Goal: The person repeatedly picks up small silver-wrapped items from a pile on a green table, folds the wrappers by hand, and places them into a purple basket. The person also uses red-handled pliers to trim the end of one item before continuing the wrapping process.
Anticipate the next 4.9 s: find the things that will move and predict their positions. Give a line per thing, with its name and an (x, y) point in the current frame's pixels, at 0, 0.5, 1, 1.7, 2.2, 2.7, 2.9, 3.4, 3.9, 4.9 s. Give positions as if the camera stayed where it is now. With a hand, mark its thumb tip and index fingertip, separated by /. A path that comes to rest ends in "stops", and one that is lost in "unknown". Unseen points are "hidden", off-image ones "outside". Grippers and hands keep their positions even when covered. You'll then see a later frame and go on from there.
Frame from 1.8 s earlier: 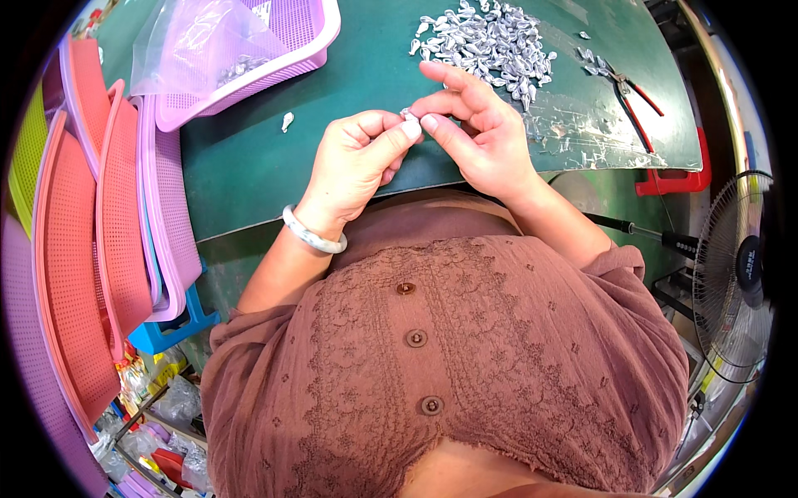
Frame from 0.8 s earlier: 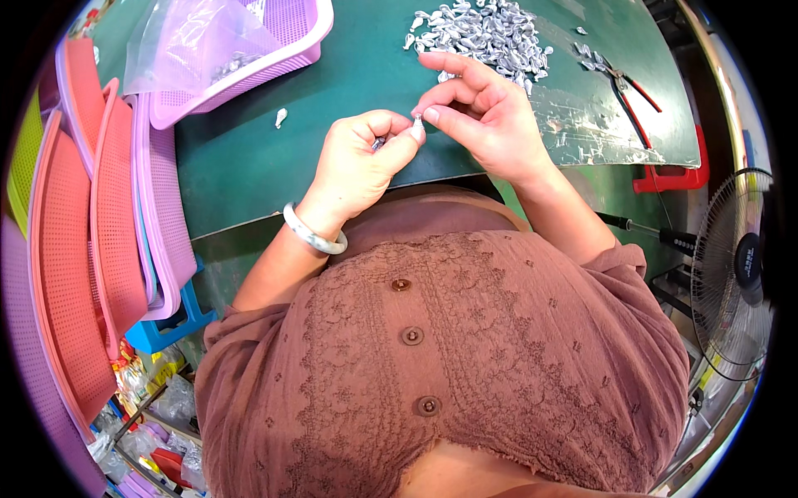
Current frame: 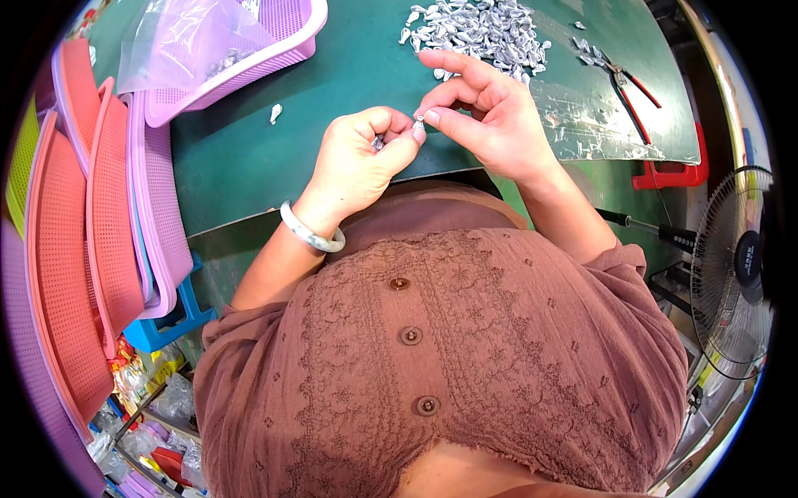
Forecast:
small silver teardrop piece: (419, 122) (421, 124) (423, 127) (425, 129) (425, 131) (426, 130) (425, 131) (429, 135) (430, 140) (427, 132)
left hand: (422, 134)/(418, 140) (423, 136)/(417, 141) (423, 140)/(417, 142) stops
right hand: (436, 115)/(423, 64) (437, 118)/(424, 67) (439, 119)/(424, 66) (441, 122)/(422, 70) (441, 124)/(422, 73) (440, 124)/(422, 72) (439, 121)/(420, 73) (440, 127)/(415, 82) (442, 132)/(411, 90) (448, 128)/(415, 80)

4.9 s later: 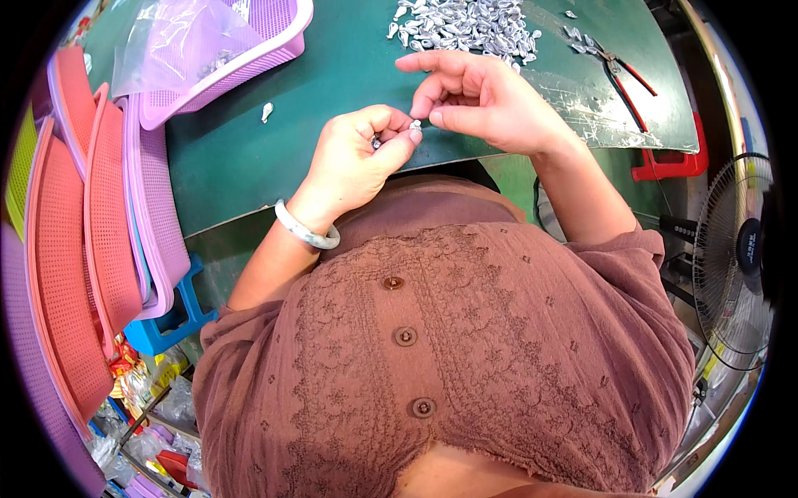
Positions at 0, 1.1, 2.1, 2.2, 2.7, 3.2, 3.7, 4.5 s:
small silver teardrop piece: (415, 124) (446, 89) hidden hidden (570, 54) stops
small silver teardrop piece: hidden hidden hidden hidden (426, 68) (415, 76) (379, 98) (385, 99)
handful of silver pieces: (375, 142) (387, 114) (391, 122) (387, 123) (360, 141) (358, 147) (353, 140) (345, 129)
left hand: (416, 137)/(412, 137) (428, 104)/(435, 109) (410, 92)/(427, 90) (405, 92)/(422, 90) (372, 104)/(391, 103) (369, 107)/(389, 106) (371, 98)/(386, 95) (386, 110)/(389, 96)
right hand: (436, 119)/(402, 73) (456, 112)/(454, 55) (555, 59)/(551, 25) (543, 59)/(539, 25) (434, 73)/(413, 42) (419, 83)/(391, 48) (392, 109)/(386, 23) (392, 108)/(397, 30)

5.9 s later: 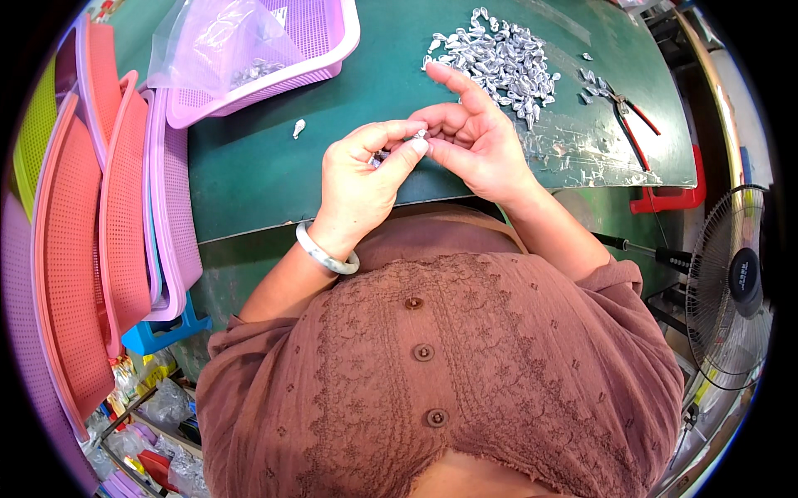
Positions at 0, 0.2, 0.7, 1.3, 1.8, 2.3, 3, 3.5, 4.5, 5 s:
small silver teardrop piece: (420, 133) (422, 136) (422, 136) (414, 132) (417, 137) (415, 139) (415, 133) (388, 129) hidden hidden
small silver teardrop piece: hidden hidden hidden hidden hidden hidden hidden hidden (406, 103) (406, 123)
left hand: (421, 146)/(422, 128) (422, 148)/(423, 128) (422, 148)/(427, 129) (409, 142)/(409, 126) (402, 137)/(407, 136) (397, 130)/(401, 140) (396, 125)/(402, 147) (375, 122)/(388, 127) (381, 122)/(394, 121) (393, 126)/(395, 131)
right hand: (426, 144)/(430, 70) (428, 143)/(431, 70) (436, 139)/(420, 82) (429, 140)/(433, 73) (431, 149)/(437, 71) (428, 149)/(435, 74) (426, 144)/(437, 73) (451, 77)/(441, 35) (418, 106)/(404, 60) (417, 127)/(409, 79)

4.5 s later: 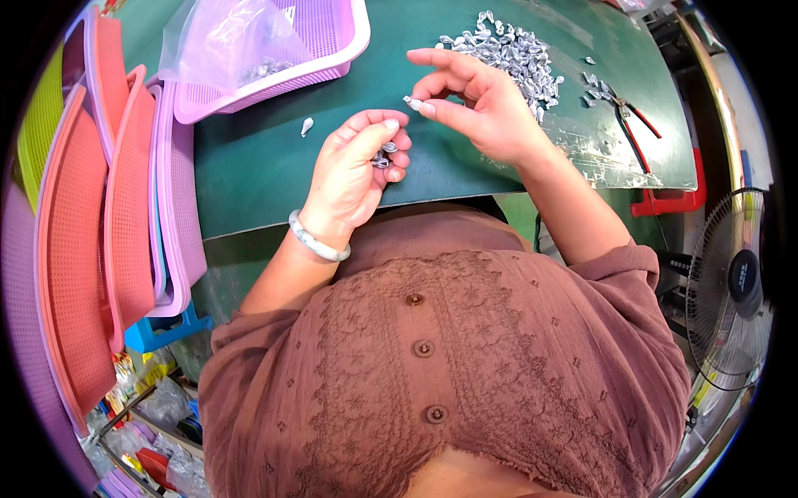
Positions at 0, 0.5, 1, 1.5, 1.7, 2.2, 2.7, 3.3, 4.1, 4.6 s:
small silver teardrop piece: (414, 103) (414, 123) (414, 123) (412, 121) (413, 120) (413, 124) (416, 127) stops
left hand: (389, 121)/(402, 121) (401, 126)/(403, 130) (402, 124)/(404, 133) (403, 125)/(406, 133) (404, 124)/(408, 133) stops
right hand: (426, 107)/(412, 61) (425, 127)/(417, 80) (425, 128)/(418, 82) (424, 129)/(419, 83) (424, 129)/(418, 84) (423, 132)/(420, 86) (423, 137)/(420, 83) (421, 139)/(418, 85) (423, 138)/(418, 84) (431, 140)/(428, 80)

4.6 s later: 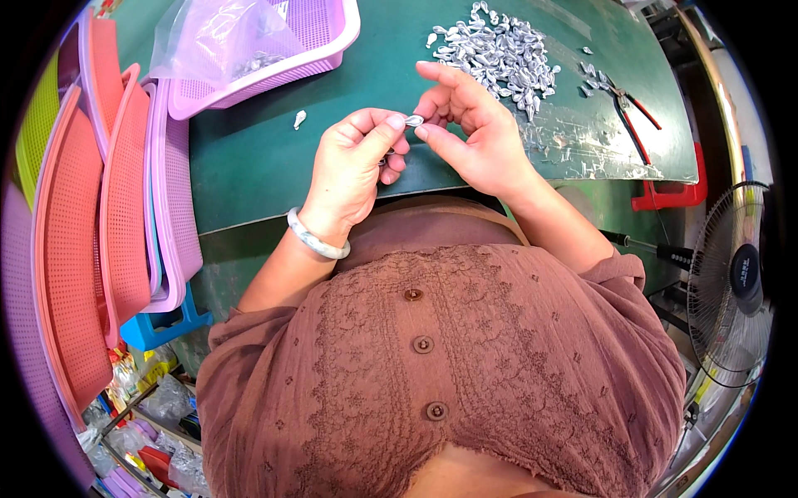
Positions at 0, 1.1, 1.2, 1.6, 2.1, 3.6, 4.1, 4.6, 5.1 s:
small silver teardrop piece: (414, 121) (376, 126) hidden hidden hidden hidden hidden hidden hidden
small silver teardrop piece: hidden hidden (427, 71) (421, 88) (403, 97) (408, 112) (404, 117) stops
handful of silver pieces: (385, 158) (368, 145) (367, 146) (373, 151) (374, 151) (379, 159) (365, 132) stops
left hand: (398, 118)/(405, 124) (364, 117)/(382, 117) (362, 115)/(380, 118) (376, 114)/(390, 118) (377, 115)/(391, 117) (389, 122)/(396, 119) (398, 121)/(403, 113) stops
right hand: (424, 130)/(420, 70) (451, 86)/(437, 48) (446, 94)/(427, 59) (434, 86)/(405, 62) (410, 107)/(393, 67) (422, 110)/(406, 76) (418, 114)/(402, 79) stops

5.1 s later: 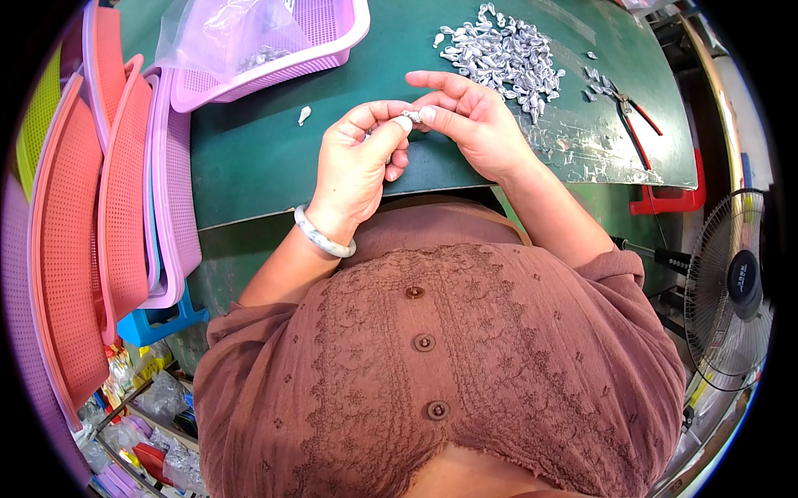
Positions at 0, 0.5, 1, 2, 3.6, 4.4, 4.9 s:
small silver teardrop piece: (411, 116) (413, 115) (417, 115) (422, 116) (575, 49) stops
small silver teardrop piece: hidden hidden hidden hidden (442, 83) (417, 112) (418, 113)
right hand: (423, 112)/(410, 83) (425, 110)/(409, 83) (426, 110)/(408, 82) (427, 126)/(424, 75) (448, 86)/(428, 62) (428, 112)/(418, 79) (428, 114)/(417, 82)

